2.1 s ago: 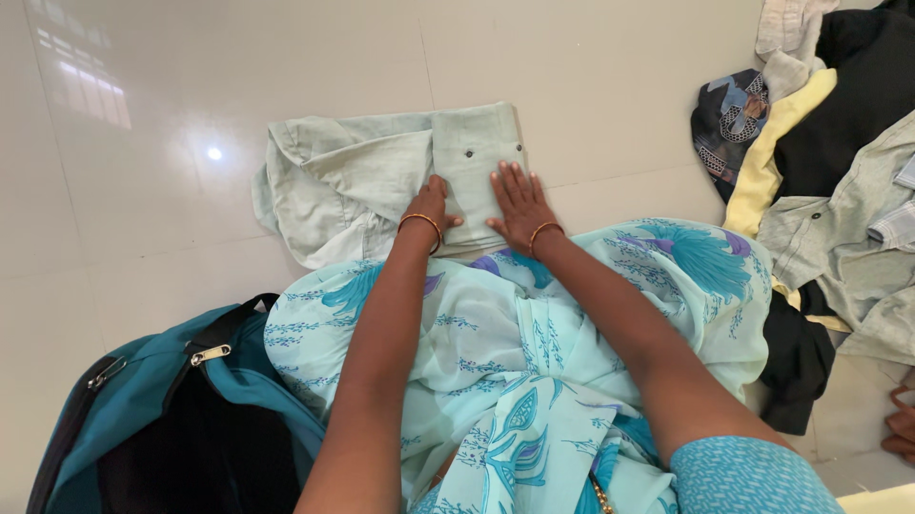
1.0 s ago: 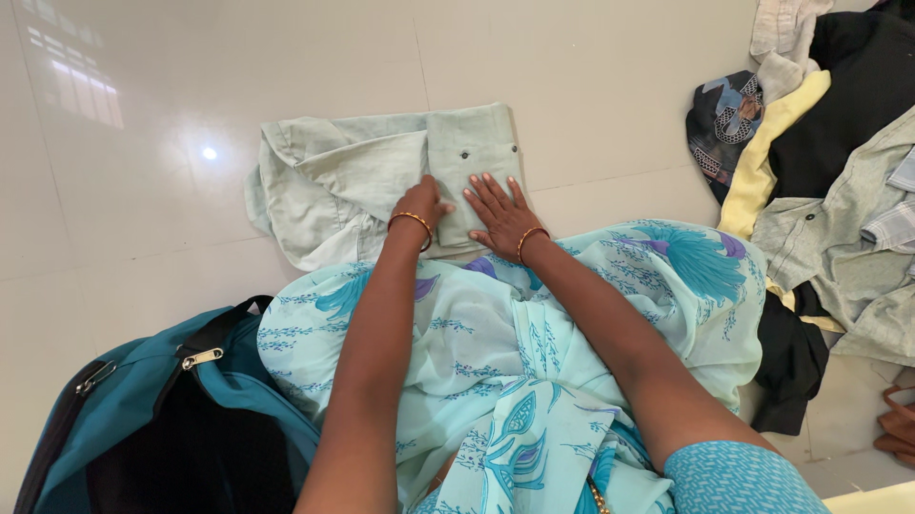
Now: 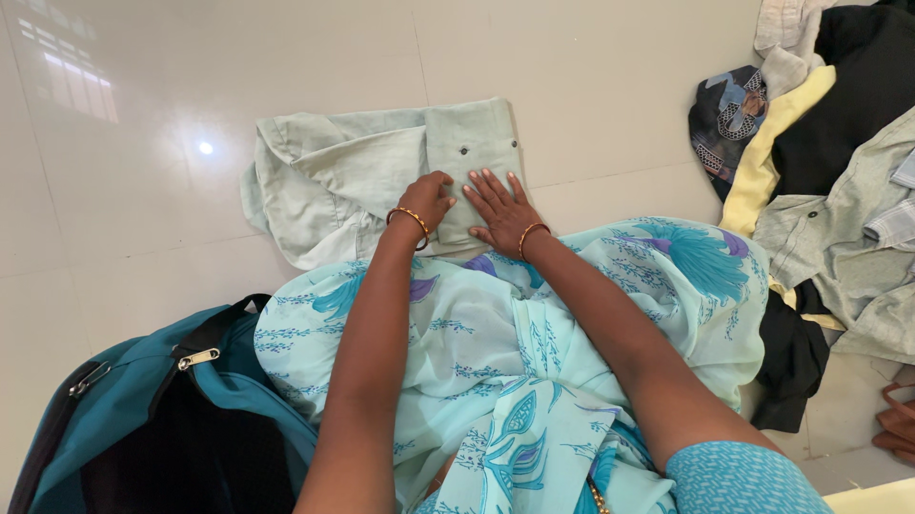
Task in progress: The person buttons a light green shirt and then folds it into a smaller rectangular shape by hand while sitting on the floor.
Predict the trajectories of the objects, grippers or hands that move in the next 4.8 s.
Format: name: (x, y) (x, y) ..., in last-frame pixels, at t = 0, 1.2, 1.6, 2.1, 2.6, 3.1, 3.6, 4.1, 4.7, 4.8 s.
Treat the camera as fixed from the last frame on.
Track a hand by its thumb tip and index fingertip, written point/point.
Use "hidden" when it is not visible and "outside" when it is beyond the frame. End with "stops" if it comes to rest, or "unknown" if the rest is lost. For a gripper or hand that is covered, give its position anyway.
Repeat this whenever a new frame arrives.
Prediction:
left hand: (452, 202)/(448, 185) (478, 238)/(450, 175) stops
right hand: (470, 230)/(465, 186) (448, 188)/(447, 141) (444, 158)/(433, 114) (435, 167)/(430, 121) (459, 157)/(474, 109) (465, 165)/(468, 134) (470, 196)/(475, 152) (467, 196)/(474, 150) (462, 201)/(470, 152) (465, 204)/(470, 155)

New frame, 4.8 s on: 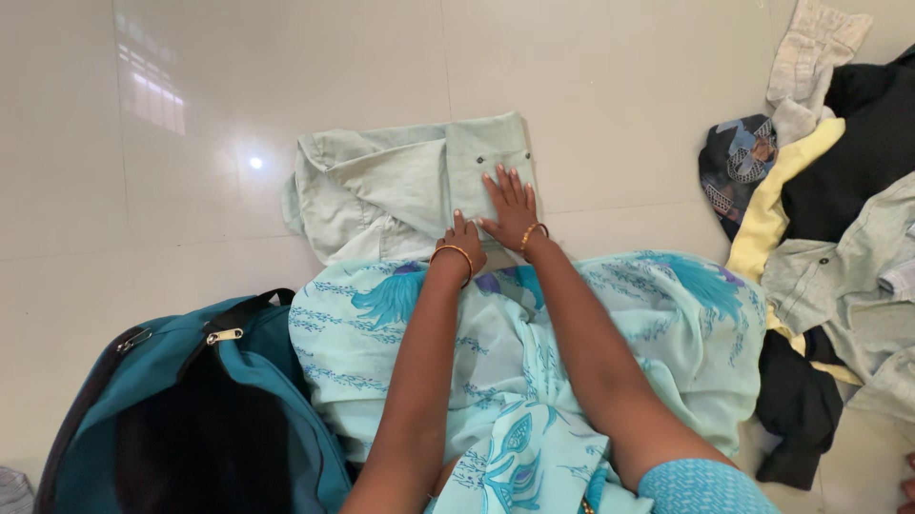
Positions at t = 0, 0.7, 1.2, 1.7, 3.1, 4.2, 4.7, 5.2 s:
light green shirt: (415, 191) (412, 193) (422, 188) (423, 183) (456, 189) (436, 173) (435, 180) (394, 175)
left hand: (483, 256)/(469, 221) (466, 187)/(458, 175) (477, 190)/(468, 187) (455, 165)/(478, 174) (490, 204)/(478, 199) (474, 199)/(471, 178) (478, 224)/(462, 190) (432, 202)/(397, 183)
right hand: (481, 222)/(488, 178) (513, 196)/(544, 171) (521, 192)/(535, 184) (491, 196)/(506, 187) (522, 187)/(552, 160) (485, 201)/(498, 155) (509, 192)/(523, 144) (528, 178)/(517, 151)

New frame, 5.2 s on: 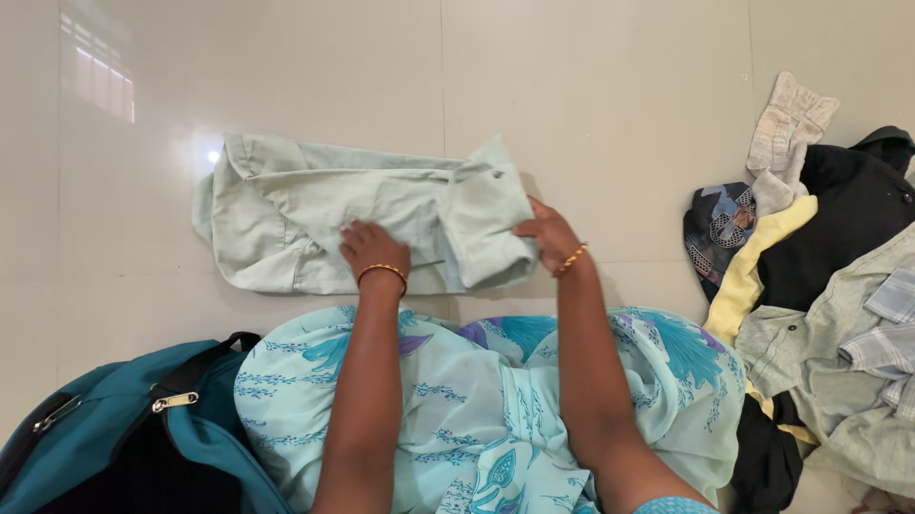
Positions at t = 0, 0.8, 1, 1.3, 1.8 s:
left hand: (412, 243)/(375, 219) (494, 286)/(480, 240) (496, 289)/(482, 242) (503, 299)/(495, 252) (504, 290)/(488, 246)
right hand: (517, 232)/(507, 200) (533, 244)/(572, 222) (526, 247)/(567, 224) (524, 249)/(550, 242) (526, 248)/(548, 233)

